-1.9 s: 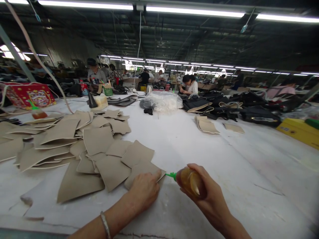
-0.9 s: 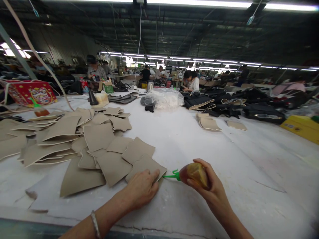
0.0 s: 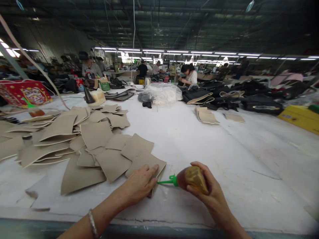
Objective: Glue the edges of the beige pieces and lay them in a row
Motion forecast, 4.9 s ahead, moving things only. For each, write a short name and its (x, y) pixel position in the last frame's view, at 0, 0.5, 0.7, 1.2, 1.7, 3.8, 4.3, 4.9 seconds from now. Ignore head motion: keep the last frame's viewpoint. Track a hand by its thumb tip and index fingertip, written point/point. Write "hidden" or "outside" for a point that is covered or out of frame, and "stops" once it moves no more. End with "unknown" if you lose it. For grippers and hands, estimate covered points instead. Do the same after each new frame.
glue bottle with green nozzle: (191, 180) (192, 184) (196, 177) (193, 185) (193, 177) hidden hidden (248, 165)
beige leather piece: (147, 167) (147, 167) (147, 167) (146, 167) (147, 166) (210, 121) stops
beige leather piece: (137, 147) (137, 147) (137, 147) (137, 147) (137, 147) hidden hidden (142, 163)
left hand: (156, 177)/(159, 167) (156, 177)/(159, 167) (156, 176)/(160, 166) (156, 176)/(160, 166) (156, 176)/(160, 166) (225, 116)/(223, 118) (203, 138)/(200, 132) (157, 177)/(157, 169)

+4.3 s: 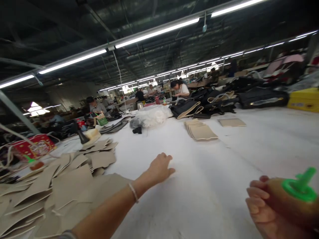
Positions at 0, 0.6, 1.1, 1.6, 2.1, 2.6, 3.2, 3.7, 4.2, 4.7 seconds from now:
glue bottle with green nozzle: hidden (219, 222) outside outside outside outside (119, 237) outside outside outside
beige leather piece: hidden (87, 235) outside (79, 238) (80, 235) (80, 233) (81, 231) (80, 236) (80, 236) (82, 234)
left hand: (175, 171)/(173, 162) outside outside outside outside/(112, 228) outside/(110, 232) outside/(111, 227) outside/(109, 226) stops

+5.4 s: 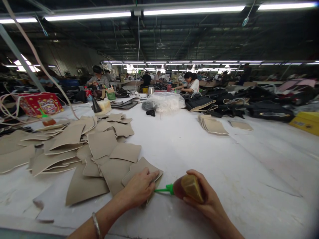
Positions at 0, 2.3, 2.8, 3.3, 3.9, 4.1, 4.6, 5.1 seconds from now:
glue bottle with green nozzle: (188, 189) hidden hidden (243, 187) (259, 206) (259, 206) (253, 202) (226, 192)
beige leather piece: (143, 172) (224, 131) stops
beige leather piece: (126, 152) (126, 152) (134, 142) (168, 185) (165, 180) (164, 177) (161, 176) (161, 174)
left hand: (153, 181)/(161, 174) (165, 156)/(162, 145) (130, 141)/(135, 137) (165, 206)/(163, 194) (176, 205)/(178, 198) (179, 200)/(179, 192) (179, 190)/(180, 188) (179, 184)/(186, 181)

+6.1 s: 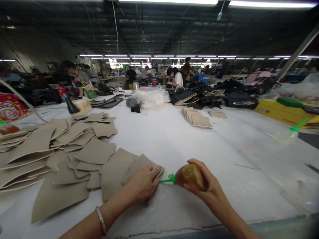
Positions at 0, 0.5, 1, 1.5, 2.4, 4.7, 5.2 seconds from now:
glue bottle with green nozzle: (190, 177) (189, 180) (186, 193) (193, 184) (193, 179) hidden hidden
beige leather piece: (143, 171) (143, 172) (143, 173) (144, 172) (143, 172) (203, 123) (203, 123)
left hand: (157, 176)/(163, 169) (157, 177)/(162, 168) (158, 178)/(161, 168) (159, 177)/(163, 167) (159, 175)/(164, 167) (171, 140)/(172, 142) (126, 187)/(129, 167)
right hand: (185, 181)/(189, 162) (185, 190)/(188, 169) (184, 198)/(186, 174) (187, 193)/(192, 172) (190, 183)/(194, 165) unknown

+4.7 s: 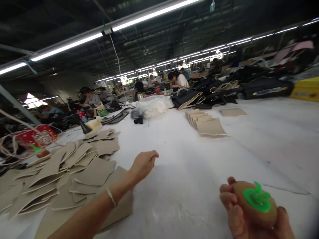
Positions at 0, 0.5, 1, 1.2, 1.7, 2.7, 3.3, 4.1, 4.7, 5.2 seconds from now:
glue bottle with green nozzle: hidden hidden (195, 220) (196, 231) (186, 234) outside (155, 238) (160, 232) outside outside
beige leather piece: (119, 196) (122, 188) (131, 199) (142, 215) (141, 214) (138, 201) (140, 199) (140, 199) (141, 201) (141, 202)
left hand: (157, 158)/(160, 160) (100, 224)/(110, 196) (81, 216)/(88, 217) outside/(126, 236) outside/(131, 222) (120, 232)/(130, 226) (118, 231)/(132, 223) (119, 233)/(135, 215) stops

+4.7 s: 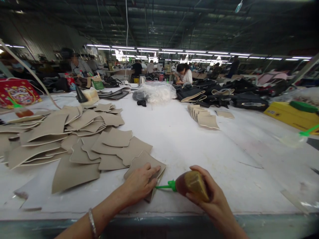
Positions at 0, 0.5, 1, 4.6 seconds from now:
glue bottle with green nozzle: (192, 185) (194, 190) (193, 188) (214, 170)
beige leather piece: (146, 168) (146, 169) (147, 167) (221, 125)
beige leather piece: (136, 149) (136, 149) (136, 149) (143, 169)
left hand: (156, 178)/(161, 168) (156, 178)/(162, 168) (156, 178)/(161, 168) (154, 180)/(149, 168)
right hand: (187, 193)/(191, 172) (191, 195)/(196, 173) (187, 199)/(193, 176) (220, 166)/(213, 158)

